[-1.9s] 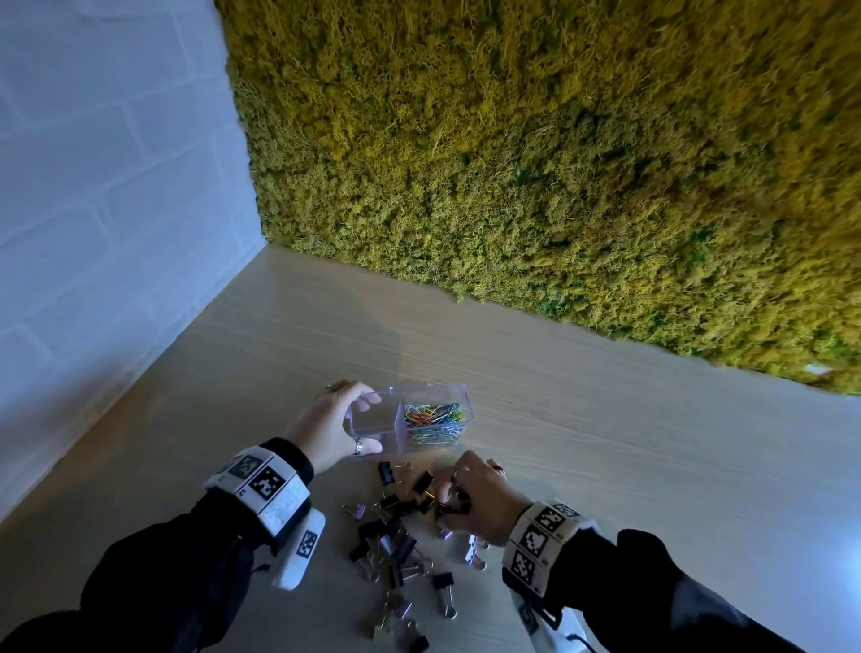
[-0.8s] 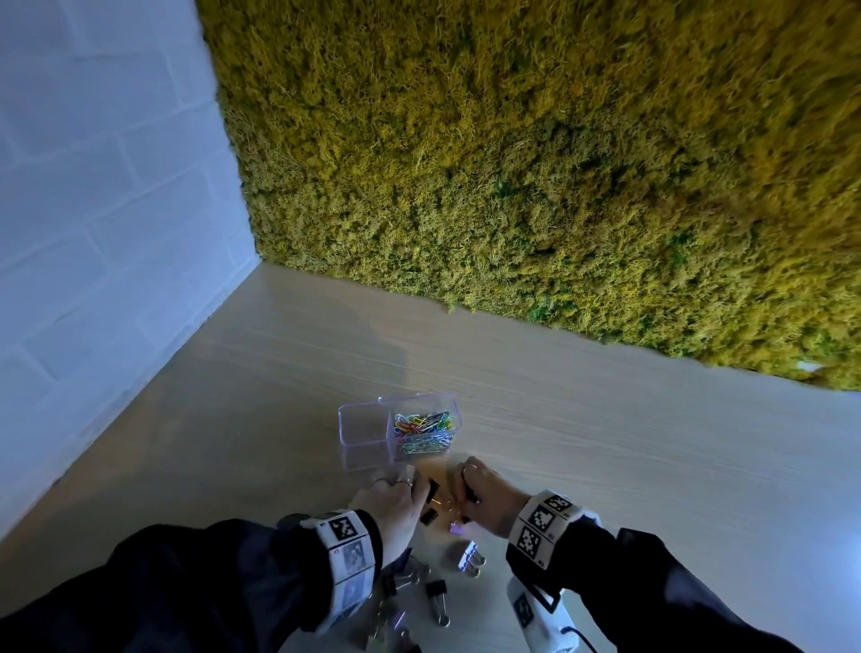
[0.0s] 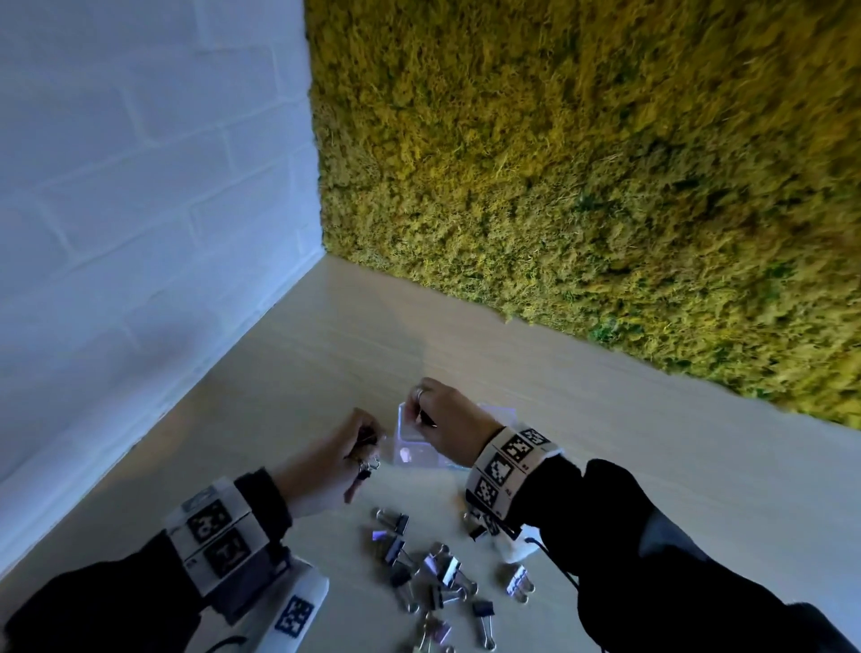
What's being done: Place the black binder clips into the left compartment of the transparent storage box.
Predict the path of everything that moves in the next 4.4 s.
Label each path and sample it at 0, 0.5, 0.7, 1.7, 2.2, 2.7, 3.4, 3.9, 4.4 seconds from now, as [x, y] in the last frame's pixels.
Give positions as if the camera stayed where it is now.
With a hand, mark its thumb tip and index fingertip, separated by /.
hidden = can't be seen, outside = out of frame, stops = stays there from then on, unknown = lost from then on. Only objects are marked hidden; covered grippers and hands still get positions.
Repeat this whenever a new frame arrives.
black binder clip: [425, 417] [421, 427] [417, 437] hidden hidden hidden hidden hidden hidden
bunch of black binder clips: [365, 448] [368, 438] [372, 435] [404, 440] [418, 442] stops
black binder clip: [478, 505] [478, 505] [478, 505] [478, 505] [478, 505] [515, 523] [522, 500] [519, 394] hidden
bunch of black binder clips: [396, 553] [396, 553] [396, 553] [396, 553] [396, 553] [410, 550] [409, 538] [394, 503] [378, 465]
small black binder clip: [478, 532] [478, 532] [478, 532] [478, 532] [478, 532] [503, 536] [498, 514] [503, 513] hidden
left hand: [369, 441]/[382, 440] [379, 432]/[386, 431] [383, 430]/[390, 428] [434, 427]/[450, 413] unknown
right hand: [418, 412]/[416, 418] [433, 412]/[408, 405] [425, 401]/[403, 392] [487, 422]/[503, 370] unknown

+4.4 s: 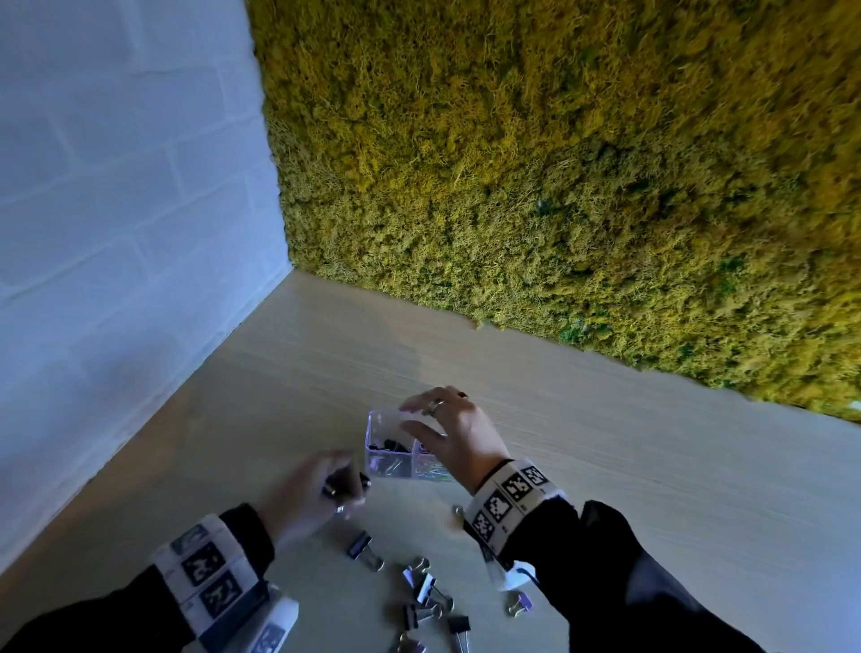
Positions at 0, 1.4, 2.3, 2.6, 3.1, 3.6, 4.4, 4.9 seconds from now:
small black binder clip: hidden [505, 556] [518, 546] [515, 550] [519, 535] [438, 421] hidden hidden
black binder clip: [359, 545] [357, 543] [389, 515] [396, 539] [399, 499] [393, 421] hidden hidden
bunch of black binder clips: [424, 588] [424, 588] [424, 588] [424, 588] [424, 588] [424, 588] [424, 588] [429, 566]
left hand: [350, 502]/[365, 505] [371, 584]/[395, 515] [385, 504]/[400, 511] [412, 554]/[407, 526] [419, 498]/[414, 490] [386, 425]/[394, 400] unknown
right hand: [399, 422]/[399, 408] [497, 609]/[480, 557] [514, 559]/[495, 560] [517, 560]/[505, 574] [514, 548]/[497, 553] [420, 435]/[415, 438] [487, 533]/[493, 497] [454, 614]/[465, 559]

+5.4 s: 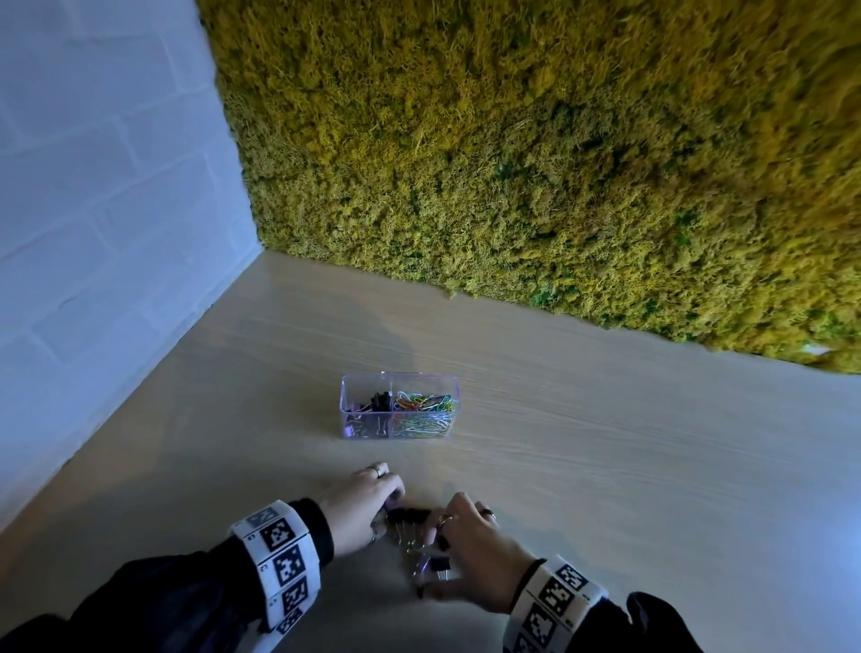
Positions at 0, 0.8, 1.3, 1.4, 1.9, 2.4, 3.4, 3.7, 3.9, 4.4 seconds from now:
bunch of black binder clips: [386, 513] [373, 503] [365, 497] [358, 495] [346, 405] [375, 400] [371, 407] hidden hidden hidden
black binder clip: [439, 563] [490, 497] [456, 427] [434, 401] hidden hidden hidden hidden hidden hidden
black binder clip: hidden [397, 502] [388, 537] [388, 537] [388, 537] [388, 537] [398, 481] [413, 463] hidden hidden
small black binder clip: hidden hidden [467, 475] [467, 475] [467, 475] [467, 475] [500, 484] hidden hidden hidden
black binder clip: hidden [428, 487] [428, 487] [428, 487] [428, 487] [428, 487] [428, 487] [428, 487] [427, 492] [433, 504]
left hand: [387, 522]/[401, 490] [386, 506]/[392, 488] [362, 506]/[374, 500] [357, 505]/[366, 500] [346, 418]/[362, 418] [374, 400]/[378, 376] [395, 490]/[410, 470] [424, 473]/[444, 464] [413, 488]/[447, 487] [432, 519]/[441, 484]
right hand: [418, 596]/[426, 549] [481, 513]/[469, 503] [448, 442]/[437, 438] [418, 412]/[409, 409] [428, 391]/[425, 353] [441, 409]/[445, 362] [486, 475]/[480, 466] [425, 537]/[426, 511] [432, 539]/[433, 519] [455, 512]/[451, 495]

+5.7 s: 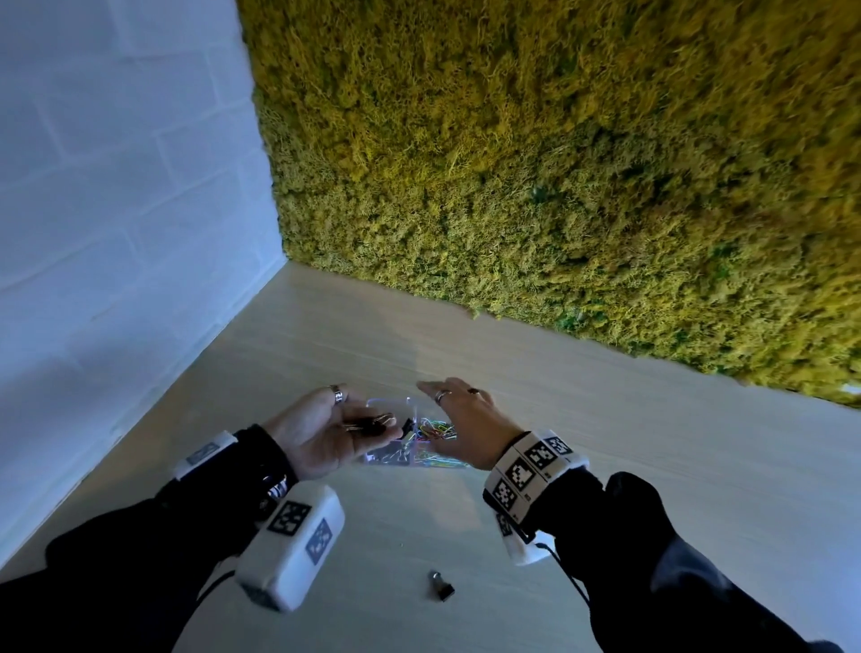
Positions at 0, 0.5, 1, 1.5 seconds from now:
black binder clip: [370, 425] [390, 430] hidden hidden
black binder clip: [381, 424] [398, 431] hidden hidden
small black binder clip: [444, 590] [444, 590] [443, 577] [396, 432]
left hand: [370, 400]/[391, 414] [367, 399]/[376, 384] [385, 455]/[404, 386] [382, 459]/[404, 398]
right hand: [421, 439]/[418, 379] [427, 430]/[431, 397] [446, 578]/[436, 573] [400, 441]/[400, 424]

